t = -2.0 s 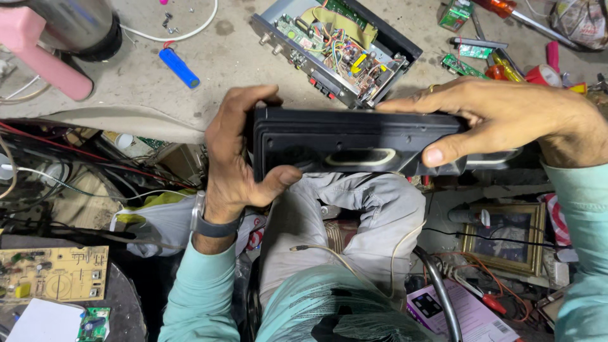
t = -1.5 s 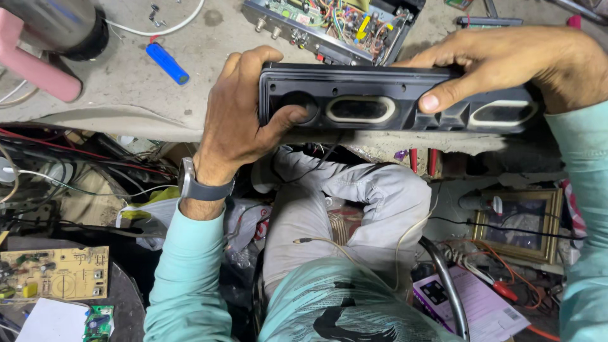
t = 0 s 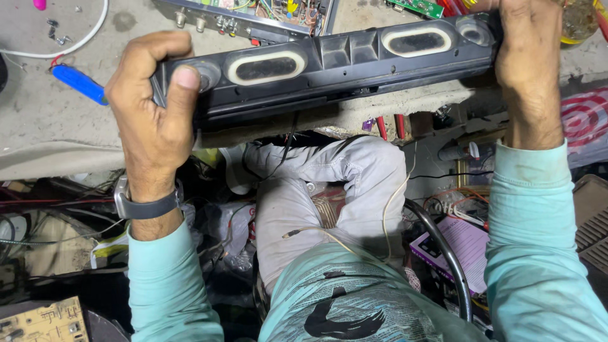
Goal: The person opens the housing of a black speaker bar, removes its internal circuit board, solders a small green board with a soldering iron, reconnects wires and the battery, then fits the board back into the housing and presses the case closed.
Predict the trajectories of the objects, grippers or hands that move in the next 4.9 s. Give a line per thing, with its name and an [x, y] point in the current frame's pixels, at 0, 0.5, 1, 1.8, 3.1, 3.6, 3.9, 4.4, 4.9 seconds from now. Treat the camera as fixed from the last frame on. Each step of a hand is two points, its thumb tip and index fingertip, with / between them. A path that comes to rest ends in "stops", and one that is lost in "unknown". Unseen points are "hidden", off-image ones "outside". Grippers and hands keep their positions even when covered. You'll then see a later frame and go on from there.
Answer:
black speaker bar: [342, 68] [339, 71] [331, 96] [321, 86] [329, 85] [328, 95] [332, 89] [325, 90] [325, 82]
black USB panel with green circuit board: outside outside outside outside outside outside [399, 0] [362, 65] [349, 56]
left hand: [188, 68]/[182, 52] [185, 54]/[174, 64] [168, 71]/[159, 84] [222, 120]/[169, 92] [300, 130]/[245, 55] [299, 131]/[256, 58] [286, 123]/[262, 53] [301, 134]/[268, 47] [300, 128]/[262, 55]
right hand: outside/[492, 15] [438, 97]/[474, 34] [429, 110]/[461, 56] [432, 83]/[453, 38] [521, 21]/[470, 35] outside unknown

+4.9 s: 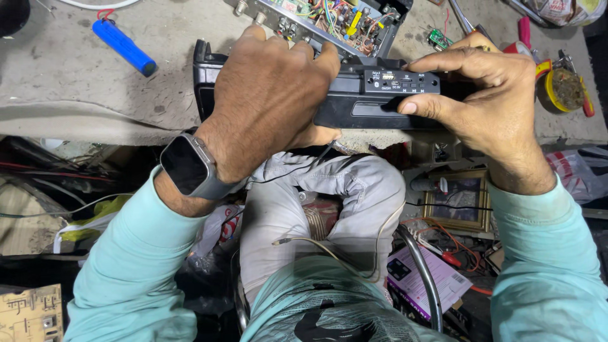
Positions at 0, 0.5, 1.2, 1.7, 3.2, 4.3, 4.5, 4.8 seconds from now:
black speaker bar: [366, 100] [366, 99] [372, 112] [372, 114] [363, 96] stops
black USB panel with green circuit board: [402, 82] [395, 80] [385, 131] [385, 142] [391, 70] [379, 68] stops
left hand: [328, 137]/[312, 61] [329, 142]/[303, 69] [349, 149]/[311, 77] [353, 150]/[314, 78] [353, 111]/[299, 73] [347, 105]/[302, 65] [344, 108]/[293, 71] [347, 91]/[285, 75]
right hand: [402, 107]/[417, 64] [416, 101]/[431, 73] [400, 145]/[425, 114] [393, 153]/[419, 133] [422, 93]/[423, 63] [411, 85]/[400, 56] stops

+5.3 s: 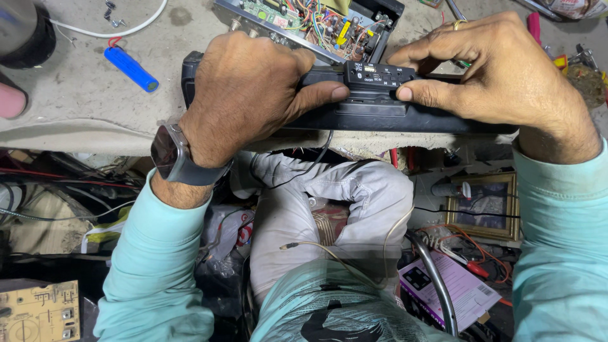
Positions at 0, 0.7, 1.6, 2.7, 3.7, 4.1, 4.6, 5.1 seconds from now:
black speaker bar: [363, 103] [362, 95] [365, 98] [360, 110] stops
black USB panel with green circuit board: [380, 76] [371, 102] [371, 116] [361, 135] [365, 140] [359, 140] [424, 100] [579, 84]
left hand: [344, 96]/[289, 83] [339, 81]/[288, 82] [343, 144]/[283, 87] [339, 158]/[289, 82] [338, 158]/[287, 85] [335, 156]/[287, 87] [335, 139]/[278, 93] [338, 141]/[282, 100]
right hand: [405, 96]/[397, 58] [384, 116]/[395, 105] [381, 130]/[393, 121] [373, 148]/[385, 142] [375, 151]/[381, 144] [367, 153]/[380, 145] [440, 122]/[451, 106] [578, 111]/[586, 94]

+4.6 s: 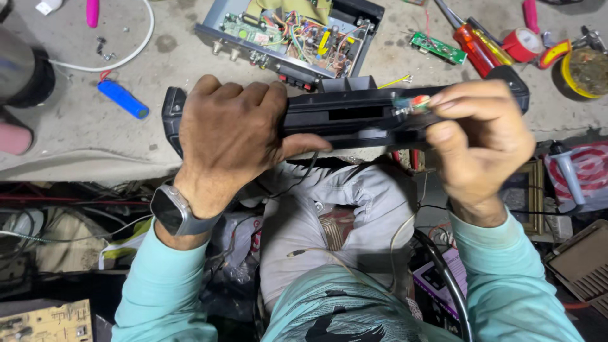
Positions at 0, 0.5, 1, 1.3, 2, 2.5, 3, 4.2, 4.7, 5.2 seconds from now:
black speaker bar: [350, 116] [348, 120] [352, 105] [355, 116] [351, 139] [365, 132] [359, 132] [377, 252] [350, 233] [367, 238]
black USB panel with green circuit board: [414, 105] [584, 75] [539, 31] [558, 41] [586, 117] hidden hidden hidden hidden hidden
left hand: [327, 149]/[267, 108] [329, 152]/[269, 116] [318, 156]/[268, 99] [317, 166]/[277, 109] [327, 163]/[284, 110] [302, 152]/[289, 114] [300, 164]/[308, 110] [350, 296]/[348, 224] [346, 279]/[345, 245] [358, 280]/[344, 227]
right hand: [431, 128]/[443, 110] [583, 104]/[593, 84] [561, 39]/[555, 38] [574, 59]/[565, 61] [590, 144]/[572, 134] unknown

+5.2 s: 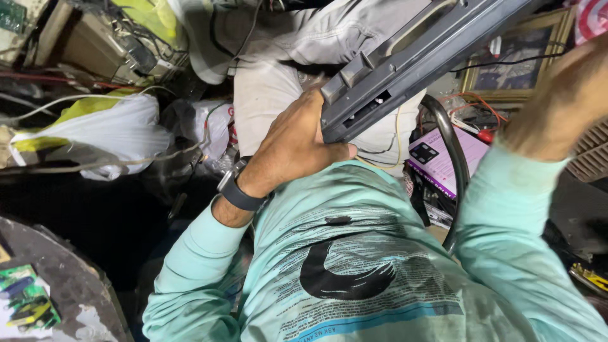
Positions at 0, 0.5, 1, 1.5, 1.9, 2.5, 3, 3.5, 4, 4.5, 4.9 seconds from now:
black speaker bar: [366, 100] [497, 83] [408, 142] [360, 159] [354, 156] [365, 151] [372, 163] [421, 200] [437, 194] [332, 145] [300, 156]
left hand: [354, 153]/[335, 89] [472, 157]/[463, 52] [298, 113]/[292, 42] [271, 115]/[276, 99] [244, 129]/[251, 118] [234, 136]/[251, 139] [248, 157]/[251, 147] [332, 218]/[316, 196] [353, 228]/[343, 203] [216, 109]/[226, 109] [198, 113]/[210, 115]
right hand: [596, 18]/outside [549, 77]/outside [413, 171]/[379, 94] [352, 172]/[324, 149] [436, 202]/[439, 146] [468, 163]/[462, 137] [516, 154]/[480, 149] [531, 123]/[509, 130] [536, 110]/[513, 118] [465, 156]/[466, 156] [432, 200]/[420, 182]

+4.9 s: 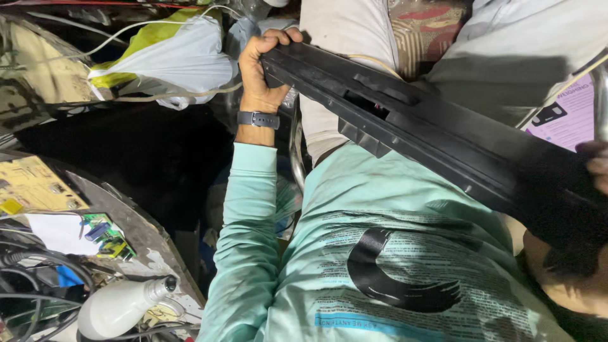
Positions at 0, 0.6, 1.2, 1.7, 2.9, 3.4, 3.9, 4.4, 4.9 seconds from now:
black speaker bar: [380, 114] [416, 101] hidden hidden hidden hidden hidden hidden hidden
left hand: [267, 40]/[280, 42] [273, 51]/[290, 52] unknown
right hand: [563, 220]/[548, 182] outside unknown

